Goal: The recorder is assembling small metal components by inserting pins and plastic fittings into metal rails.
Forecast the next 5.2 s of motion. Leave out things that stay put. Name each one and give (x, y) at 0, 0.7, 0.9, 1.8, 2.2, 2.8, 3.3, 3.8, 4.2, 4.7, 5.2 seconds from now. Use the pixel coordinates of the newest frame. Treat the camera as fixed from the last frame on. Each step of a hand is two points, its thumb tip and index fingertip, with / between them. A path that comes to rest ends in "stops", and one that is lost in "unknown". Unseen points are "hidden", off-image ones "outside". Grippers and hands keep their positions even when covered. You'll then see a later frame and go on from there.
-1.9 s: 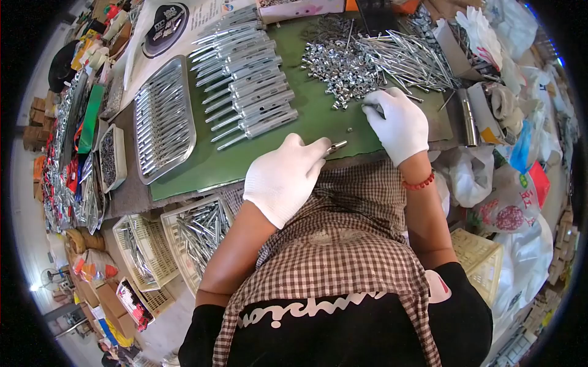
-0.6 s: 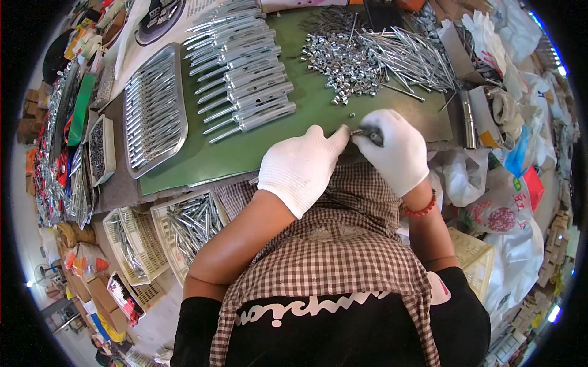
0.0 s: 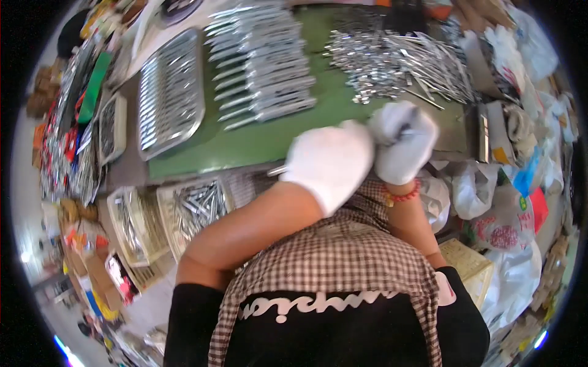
metal rail with pin: (275, 113) (275, 113) (286, 107) (288, 115) (338, 142) (342, 138) (352, 138) stops
small dark metal hand tool: (407, 131) (408, 123) (399, 122) (375, 130) (379, 135) (386, 136) (381, 85) (381, 87) (376, 134) (383, 119) (375, 137)
left hand: (354, 147)/(351, 144) (230, 183)/(224, 170) (295, 127)/(292, 111) (296, 127)/(299, 105) (331, 157)/(339, 128) (328, 146)/(343, 129) (337, 147)/(344, 136) stops
right hand: (416, 104)/(394, 134) (418, 102)/(402, 118) (386, 123)/(374, 114) (369, 133)/(355, 123) (365, 136)/(355, 133) (367, 140)/(365, 127) (382, 87)/(384, 80) (380, 90)/(381, 83) (366, 135)/(368, 128) (376, 121)/(377, 114) (365, 138)/(369, 132)

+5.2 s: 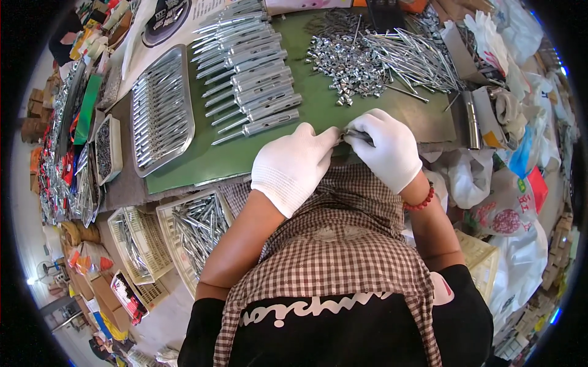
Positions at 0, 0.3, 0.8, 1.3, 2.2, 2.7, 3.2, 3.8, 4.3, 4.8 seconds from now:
metal rail with pin: (335, 139) (337, 139) (340, 139) (304, 150) hidden hidden hidden hidden hidden hidden
metal rail with pin: (262, 125) (262, 125) (262, 125) (262, 125) (266, 122) (273, 129) (320, 142) (336, 141) stops
small dark metal hand tool: (360, 136) (354, 139) (383, 104) (379, 120) (367, 100) (365, 125) (354, 128) (367, 126) (386, 93) (362, 139)
left hand: (322, 151)/(328, 137) (324, 153)/(331, 136) (327, 151)/(334, 134) (332, 145)/(329, 141) (276, 136)/(273, 119) (284, 143)/(281, 123) (319, 156)/(319, 134) (323, 151)/(335, 135) (328, 153)/(332, 141) (329, 152)/(332, 139)
right hand: (351, 138)/(353, 132) (350, 140)/(356, 133) (369, 95)/(358, 112) (390, 92)/(366, 122) (366, 97)/(351, 100) (359, 128)/(341, 119) (348, 130)/(342, 131) (358, 131)/(359, 141) (381, 99)/(383, 89) (352, 140)/(355, 133)

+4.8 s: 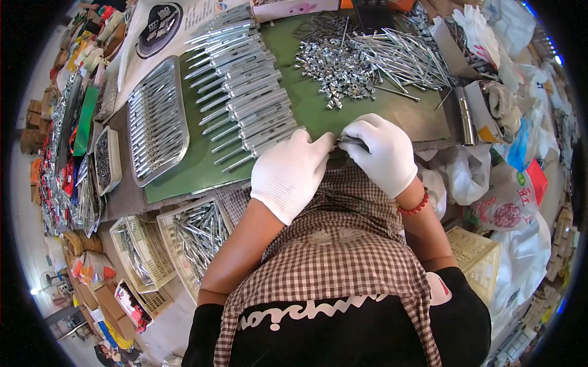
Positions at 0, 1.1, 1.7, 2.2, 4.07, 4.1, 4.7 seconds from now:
small dark metal hand tool: (354, 141) (343, 115) (343, 115) (358, 135) (363, 107) (366, 107) (369, 103)
right hand: (343, 143)/(347, 136) (344, 120)/(340, 113) (345, 125)/(341, 116) (355, 139)/(349, 129) (377, 94)/(353, 122) (376, 94)/(351, 123) (376, 88)/(358, 127)

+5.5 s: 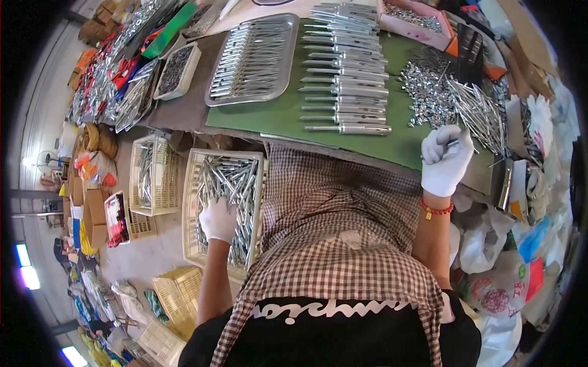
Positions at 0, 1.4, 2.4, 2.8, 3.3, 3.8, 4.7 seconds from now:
metal rail with pin: (353, 129) (401, 140) (394, 146) (388, 152) (390, 151) (389, 151) (397, 147)
small dark metal hand tool: (452, 142) (435, 136) (444, 120) (440, 119) (447, 120) (437, 132) (434, 140)
left hand: (233, 201)/(228, 197) (391, 150)/(392, 135) (385, 152)/(391, 147) (385, 159)/(394, 150) (387, 158)/(395, 148) (385, 159)/(394, 148) (402, 151)/(406, 145)
right hand: (469, 128)/(444, 143) (431, 137)/(413, 133) (443, 121)/(446, 115) (440, 124)/(442, 116) (444, 120)/(445, 115) (431, 133)/(434, 127) (427, 141)/(428, 130)

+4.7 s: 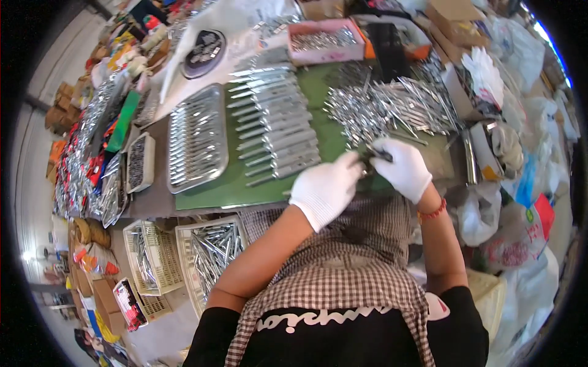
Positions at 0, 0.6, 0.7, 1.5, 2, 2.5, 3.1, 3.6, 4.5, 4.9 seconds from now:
metal rail with pin: (345, 177) (359, 177) (360, 176) (357, 172) (356, 176) (357, 178) (349, 171) (351, 154) (352, 170) (333, 182)
small dark metal hand tool: (380, 154) (376, 160) (381, 158) (390, 160) (392, 169) (402, 149) hidden hidden hidden hidden
left hand: (351, 178)/(355, 171) (356, 183)/(361, 175) (357, 180)/(361, 171) (358, 174)/(362, 165) (350, 181)/(358, 170) (348, 183)/(355, 174) (368, 179)/(367, 179) (369, 168)/(371, 162) (370, 181)/(370, 179) (351, 182)/(344, 179)
right hand: (373, 159)/(372, 147) (379, 164)/(376, 154) (380, 161)/(379, 153) (382, 163)/(382, 155) (382, 163)/(385, 159) (395, 150)/(400, 145) (392, 165)/(390, 154) (378, 156)/(388, 140) (415, 132)/(403, 133) (414, 126)/(401, 150)

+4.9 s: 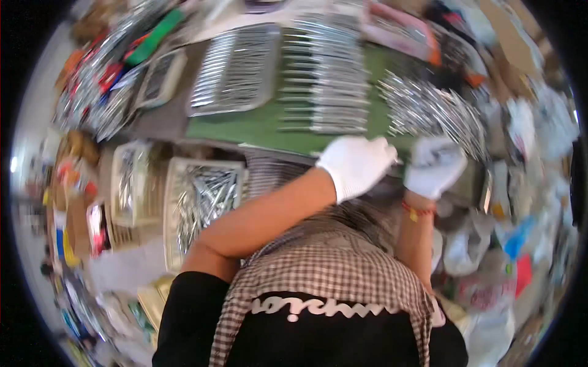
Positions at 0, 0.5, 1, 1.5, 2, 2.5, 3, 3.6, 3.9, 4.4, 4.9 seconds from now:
metal rail with pin: (338, 130) (338, 130) (338, 130) (338, 130) (338, 130) (338, 130) (338, 130) (345, 134) (365, 147) (380, 162) (381, 160)
small dark metal hand tool: hidden hidden hidden hidden hidden hidden hidden (426, 142) (409, 153) (410, 164) (417, 146)
left hand: (385, 166)/(379, 160) (179, 216)/(173, 217) (112, 225)/(116, 233) (111, 227)/(108, 231) (115, 227)/(113, 233) (119, 222)/(114, 226) (241, 129)/(246, 114) (342, 141)/(346, 127) (362, 157)/(368, 140) (363, 165)/(382, 153) (369, 165)/(378, 157)
right hand: (460, 141)/(442, 157) (455, 115)/(443, 118) (439, 105)/(438, 91) (439, 111)/(437, 96) (437, 107)/(433, 114) (439, 109)/(429, 99) (421, 127)/(411, 119) (417, 139)/(403, 131) (404, 154)/(392, 144) (398, 164)/(398, 163) (410, 146)/(414, 140)

